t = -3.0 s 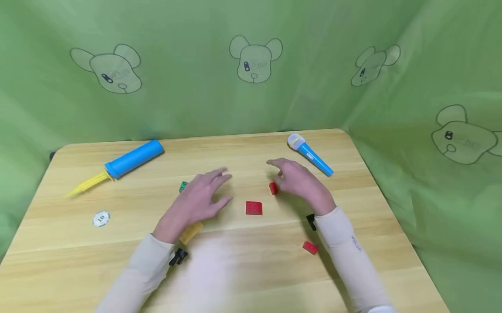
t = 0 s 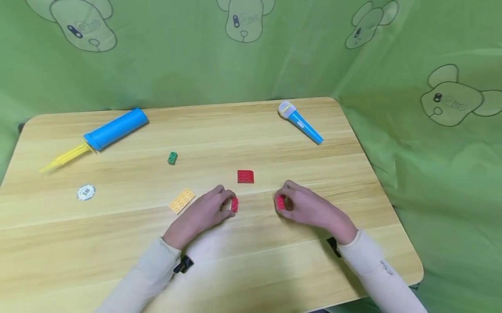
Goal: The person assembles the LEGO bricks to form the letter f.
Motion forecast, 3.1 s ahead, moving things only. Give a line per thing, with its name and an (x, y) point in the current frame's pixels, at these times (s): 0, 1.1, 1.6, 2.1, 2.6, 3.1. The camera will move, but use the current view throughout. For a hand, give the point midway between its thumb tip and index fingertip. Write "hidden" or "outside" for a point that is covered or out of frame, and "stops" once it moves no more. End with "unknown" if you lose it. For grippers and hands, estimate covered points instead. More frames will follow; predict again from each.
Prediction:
small red LEGO brick: (235, 205) hidden hidden (222, 213) stops
small red LEGO brick: (280, 203) (223, 205) (223, 205) (221, 206) stops
left hand: (248, 206) (237, 205) (236, 204) (234, 207) (231, 208) (220, 202)
right hand: (290, 207) (237, 205) (236, 206) (232, 197) (200, 181) (209, 183)

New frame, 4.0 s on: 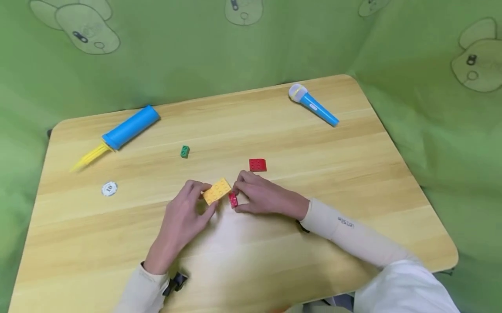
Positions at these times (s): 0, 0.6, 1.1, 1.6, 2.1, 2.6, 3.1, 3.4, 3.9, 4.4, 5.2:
yellow LEGO plate: (217, 191) (238, 198) (234, 198) (234, 198) (235, 198) (233, 199) (233, 200) (232, 199) (229, 199) stops
small green LEGO brick: (185, 151) (185, 151) (185, 151) (185, 151) (185, 151) (185, 151) (184, 151) (197, 155) (231, 190) (232, 195) (232, 196)
left hand: (226, 196) (247, 198) (246, 198) (245, 198) (244, 198) (241, 199) stops
right hand: (248, 203) (247, 201) (245, 199) (245, 199) (247, 198) (198, 144) (197, 151) (210, 154) (241, 190) (243, 195) (243, 196)

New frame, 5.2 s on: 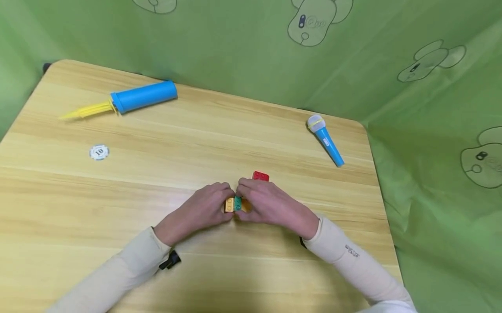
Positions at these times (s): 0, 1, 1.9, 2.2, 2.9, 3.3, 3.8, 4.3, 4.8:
wide red LEGO brick: (261, 177) (260, 179) (260, 179) (261, 180) (259, 183) (256, 187) (250, 195) (247, 199) (246, 199)
right hand: (252, 207) (274, 178) (273, 181) (273, 181) (272, 186) (268, 190) (261, 198) (257, 201) (256, 201)

